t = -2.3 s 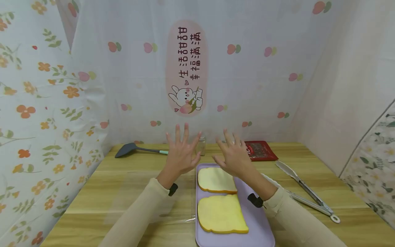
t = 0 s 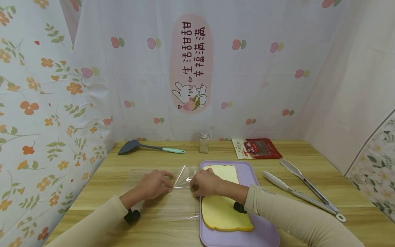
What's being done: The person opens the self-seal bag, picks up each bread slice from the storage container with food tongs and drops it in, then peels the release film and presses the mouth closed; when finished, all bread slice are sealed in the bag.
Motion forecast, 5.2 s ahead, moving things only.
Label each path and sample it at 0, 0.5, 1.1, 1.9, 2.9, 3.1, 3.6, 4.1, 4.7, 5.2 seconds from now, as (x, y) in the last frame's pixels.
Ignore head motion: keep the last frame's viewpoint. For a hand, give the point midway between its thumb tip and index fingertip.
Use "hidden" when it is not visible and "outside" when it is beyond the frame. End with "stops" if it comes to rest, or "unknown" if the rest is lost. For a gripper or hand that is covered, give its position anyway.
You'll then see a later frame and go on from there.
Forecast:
clear self-seal plastic bag: (161, 195) (161, 193) (162, 190) (162, 188) stops
left hand: (174, 190) (173, 185) (172, 181) (171, 178) (168, 174) stops
right hand: (194, 194) (194, 194) (192, 194) (180, 189) (175, 188) (173, 187) (176, 190) (174, 193) (178, 188) (180, 191)

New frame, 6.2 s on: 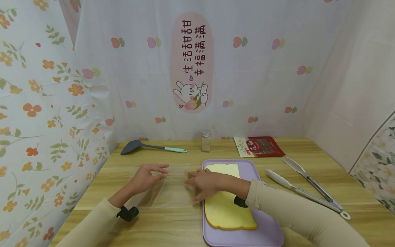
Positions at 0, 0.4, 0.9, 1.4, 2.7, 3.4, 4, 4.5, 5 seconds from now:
metal food tongs with white tips: (307, 189) (307, 189) (307, 189) (307, 189) (307, 189) (307, 188) (304, 184) (295, 187) (286, 201)
right hand: (189, 194) (201, 190) (217, 184) (244, 178) (300, 183) (302, 181) (299, 179) (287, 183) (278, 199)

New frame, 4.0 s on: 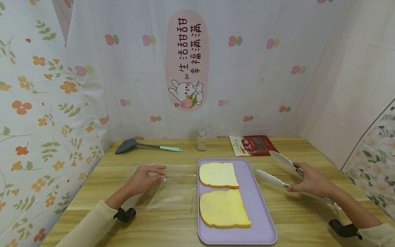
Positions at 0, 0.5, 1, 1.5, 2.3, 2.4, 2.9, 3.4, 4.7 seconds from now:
metal food tongs with white tips: (297, 181) (289, 184) (280, 198) (279, 204) (272, 207) (271, 206) (267, 206) (268, 205) (272, 203)
right hand: (293, 177) (281, 181) (273, 196) (272, 204) (266, 205) (265, 205) (261, 207) (261, 205) (266, 205)

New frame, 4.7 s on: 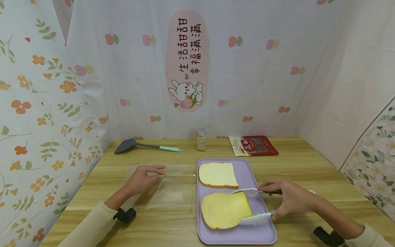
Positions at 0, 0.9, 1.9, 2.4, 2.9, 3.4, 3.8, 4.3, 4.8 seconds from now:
yellow bread slice: (225, 210) (214, 188) (199, 183) (196, 183) (184, 183) (174, 183) (167, 184) (163, 184) (163, 184)
metal food tongs with white tips: (272, 203) (257, 189) (239, 183) (236, 182) (223, 183) (211, 183) (204, 183) (199, 182) (198, 183)
right hand: (266, 205) (253, 189) (237, 184) (233, 183) (221, 184) (210, 185) (202, 185) (197, 183) (197, 183)

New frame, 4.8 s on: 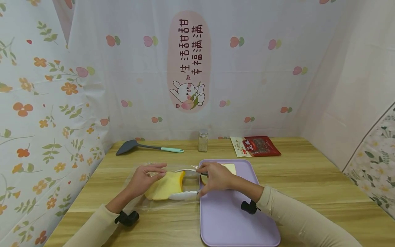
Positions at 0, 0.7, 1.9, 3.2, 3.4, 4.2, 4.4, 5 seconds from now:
metal food tongs with white tips: (201, 184) (201, 184) (207, 183) (233, 184) (240, 184) (253, 184) (254, 184) (260, 181)
right hand: (199, 184) (199, 184) (205, 186) (232, 185) (237, 186) (252, 186) (253, 185) (259, 182)

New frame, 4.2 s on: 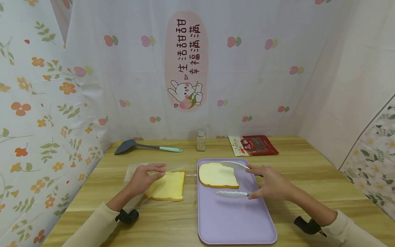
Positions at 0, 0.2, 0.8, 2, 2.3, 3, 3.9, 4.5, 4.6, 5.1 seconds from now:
pale cream bread slice: (218, 175) (218, 175) (218, 175) (218, 175) (218, 175) (219, 171) (220, 173) (216, 179) (211, 180) (199, 178)
metal food tongs with white tips: (250, 183) (251, 182) (257, 180) (253, 173) (252, 173) (252, 173) (255, 175) (248, 177) (245, 177) (235, 176)
right hand: (249, 184) (250, 183) (256, 181) (250, 174) (249, 174) (250, 176) (254, 179) (246, 182) (243, 181) (233, 180)

